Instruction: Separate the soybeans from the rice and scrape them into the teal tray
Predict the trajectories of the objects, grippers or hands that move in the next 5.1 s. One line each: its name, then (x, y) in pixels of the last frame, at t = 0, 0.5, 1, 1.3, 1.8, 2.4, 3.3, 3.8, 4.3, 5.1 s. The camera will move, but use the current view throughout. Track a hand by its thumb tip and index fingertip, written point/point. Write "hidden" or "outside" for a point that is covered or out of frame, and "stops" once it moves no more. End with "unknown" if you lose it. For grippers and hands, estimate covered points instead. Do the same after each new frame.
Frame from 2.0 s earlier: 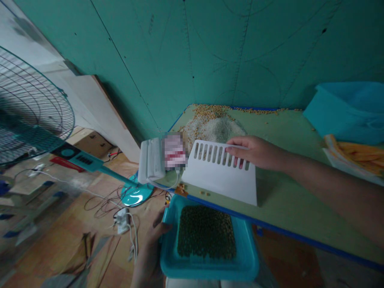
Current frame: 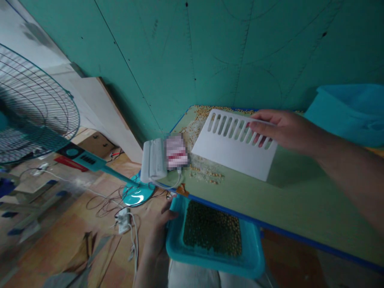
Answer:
white slotted plastic scraper: (236, 145) (239, 158) (245, 155) (245, 157) (243, 162) (238, 166) (238, 180) (245, 193) (233, 184) (227, 153)
shallow teal tray of beans: (215, 236) (216, 238) (218, 238) (218, 238) (219, 240) (218, 231) (222, 236) (225, 242) (228, 234) (223, 235)
left hand: (176, 210)/(174, 197) (179, 214)/(180, 198) (181, 214)/(181, 199) (181, 214)/(181, 199) (181, 216)/(182, 199) (178, 219)/(181, 200) (181, 220)/(183, 203) (182, 221)/(184, 203) (191, 230)/(193, 211) (195, 228)/(194, 211)
right hand: (246, 129)/(244, 134) (245, 141)/(244, 145) (249, 137)/(248, 141) (249, 138)/(248, 142) (245, 142)/(247, 147) (239, 145)/(240, 151) (239, 161)/(241, 163) (245, 175)/(245, 173) (236, 167)/(240, 168) (240, 150)/(240, 147)

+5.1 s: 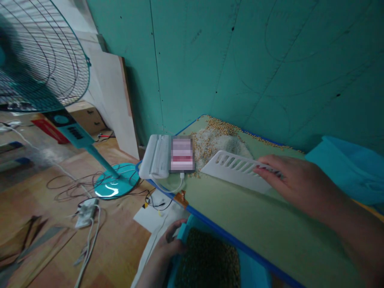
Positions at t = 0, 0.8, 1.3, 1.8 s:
white slotted plastic scraper: (241, 171) (232, 188) (238, 170) (239, 155)
shallow teal tray of beans: (216, 262) (216, 257) (217, 254) (213, 256)
right hand: (259, 172)/(255, 168) (260, 196)/(249, 197) (258, 170)/(253, 169) (266, 155)/(258, 154)

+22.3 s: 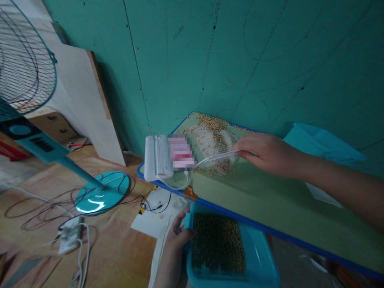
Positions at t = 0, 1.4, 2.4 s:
white slotted plastic scraper: (216, 158) (229, 179) (237, 184)
right hand: (238, 154)/(233, 155) (259, 173)/(249, 176) (274, 183)/(260, 184)

